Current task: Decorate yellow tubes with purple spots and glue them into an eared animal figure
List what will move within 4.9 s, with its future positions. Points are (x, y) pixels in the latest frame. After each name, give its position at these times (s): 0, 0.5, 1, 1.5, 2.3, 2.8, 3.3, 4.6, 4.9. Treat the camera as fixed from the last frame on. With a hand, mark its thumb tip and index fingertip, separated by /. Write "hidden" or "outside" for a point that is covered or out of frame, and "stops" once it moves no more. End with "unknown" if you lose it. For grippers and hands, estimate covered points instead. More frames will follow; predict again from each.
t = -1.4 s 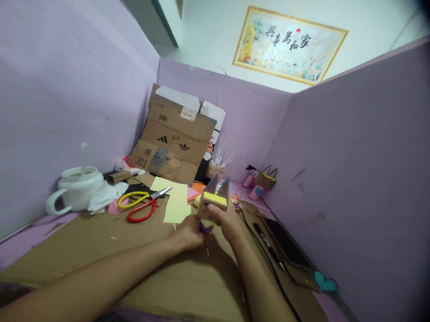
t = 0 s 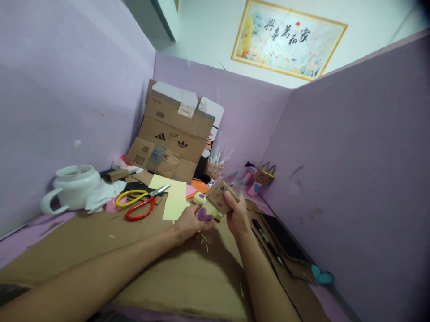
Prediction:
cardboard eared animal head on yellow tube: (219, 199) (215, 202) (217, 196) (209, 183) (213, 195) (223, 191) (210, 183) (207, 191) (202, 187)
left hand: (216, 224)/(211, 216) (211, 229)/(207, 220) (215, 225)/(207, 218) (200, 208)/(205, 211) (213, 214)/(206, 212) (217, 228)/(216, 214) (206, 214)/(204, 208) (207, 198)/(203, 184) (203, 190)/(201, 181)
right hand: (225, 192)/(227, 186) (215, 194)/(220, 189) (227, 193)/(225, 184) (233, 186)/(216, 185) (212, 203)/(213, 189) (229, 196)/(220, 187) (193, 207)/(202, 197) (187, 219)/(194, 213) (191, 213)/(193, 206)

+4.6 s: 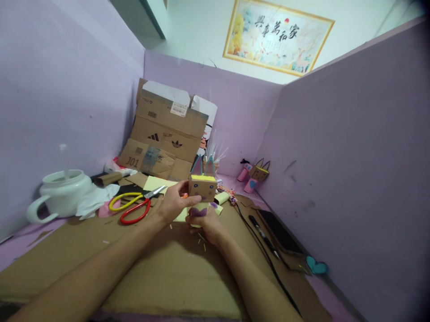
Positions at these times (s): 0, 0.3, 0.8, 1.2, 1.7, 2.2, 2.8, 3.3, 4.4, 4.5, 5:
cardboard eared animal head on yellow tube: (202, 191) (197, 186) (247, 170) (248, 169) (245, 170) (231, 184) (232, 187) (219, 195) (214, 199) (215, 198) (222, 192)
long yellow tube with purple spots: (215, 207) (215, 207) (215, 207) (215, 207) (204, 207) (187, 184) (182, 189) (183, 196) (182, 201) (182, 200) (192, 189)
left hand: (202, 197)/(199, 184) (198, 189)/(197, 181) (185, 183)/(182, 182) (203, 211)/(214, 201) (199, 211)/(201, 205) (191, 193)/(192, 181) (188, 199)/(189, 186) (189, 206)/(192, 191) (185, 210)/(188, 195) (183, 207)/(189, 192) (197, 190)/(201, 184)
right hand: (184, 219)/(191, 213) (187, 213)/(189, 206) (228, 188)/(234, 187) (231, 189)/(239, 188) (225, 191)/(229, 188) (216, 208)/(214, 195) (222, 209)/(215, 197) (215, 215)/(209, 207) (205, 215)/(205, 204) (204, 214)/(204, 204) (210, 209)/(207, 204)

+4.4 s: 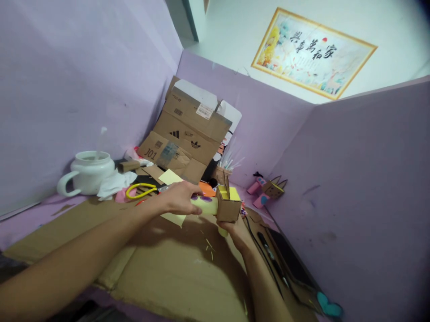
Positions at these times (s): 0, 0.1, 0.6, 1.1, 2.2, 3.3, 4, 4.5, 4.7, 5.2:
cardboard eared animal head on yellow tube: (228, 207) (229, 206) (241, 202) (230, 208) (236, 204) hidden (217, 195) stops
long yellow tube with purple spots: (204, 204) (205, 203) (218, 195) (205, 203) (209, 203) (216, 212) (211, 210) (212, 211) (220, 223) (208, 202)
colorful patterned hot glue gun: (243, 210) (243, 210) (243, 210) (243, 210) (243, 210) (243, 210) (241, 202) (255, 185) (255, 186) (251, 199)
left hand: (200, 212)/(203, 198) (199, 209)/(205, 194) (217, 196)/(220, 189) (200, 208)/(206, 197) (202, 209)/(208, 198) (215, 220)/(216, 203) (213, 220)/(214, 205) (215, 223)/(215, 205) (222, 240)/(224, 219) (205, 212)/(208, 196)
right hand: (217, 222)/(220, 210) (217, 221)/(218, 211) (225, 217)/(221, 211) (215, 220)/(217, 209) (217, 217)/(217, 209) (221, 212)/(217, 199) (237, 200)/(239, 200) (248, 187)/(248, 186) (248, 192)/(248, 194) (242, 209)/(241, 209)

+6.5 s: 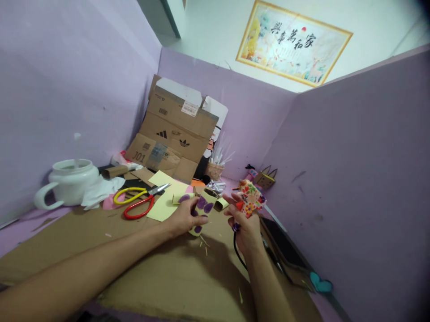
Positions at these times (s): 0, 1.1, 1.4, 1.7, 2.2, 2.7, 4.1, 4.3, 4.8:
long yellow tube with purple spots: (202, 210) (199, 201) (195, 201) (197, 201) (204, 215) (206, 221) (196, 195) stops
colorful patterned hot glue gun: (249, 199) (239, 203) (234, 205) (231, 207) (247, 206) (236, 213) (234, 205) stops
left hand: (210, 221)/(209, 205) (202, 212)/(201, 204) (199, 208)/(200, 205) (198, 208)/(201, 206) (200, 222)/(208, 213) (201, 226)/(212, 218) (196, 204)/(197, 195) stops
right hand: (228, 205)/(232, 198) (226, 208)/(223, 206) (222, 214)/(221, 212) (220, 216)/(219, 208) (226, 209)/(229, 205) (217, 220)/(221, 218) (223, 213)/(218, 213) (222, 215)/(219, 218) (220, 215)/(219, 211)

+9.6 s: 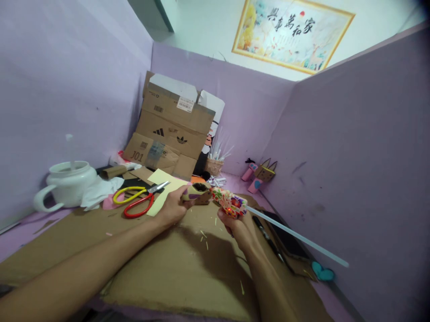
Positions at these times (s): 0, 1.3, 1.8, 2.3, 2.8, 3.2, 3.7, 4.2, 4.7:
right hand: (217, 212)/(223, 219) (219, 212)/(225, 222) (220, 211)/(223, 218) (219, 212)/(224, 219) (219, 214)/(225, 220) (218, 216)/(224, 221) (217, 217)/(222, 223) (214, 219)/(222, 224) (214, 221)/(221, 226)

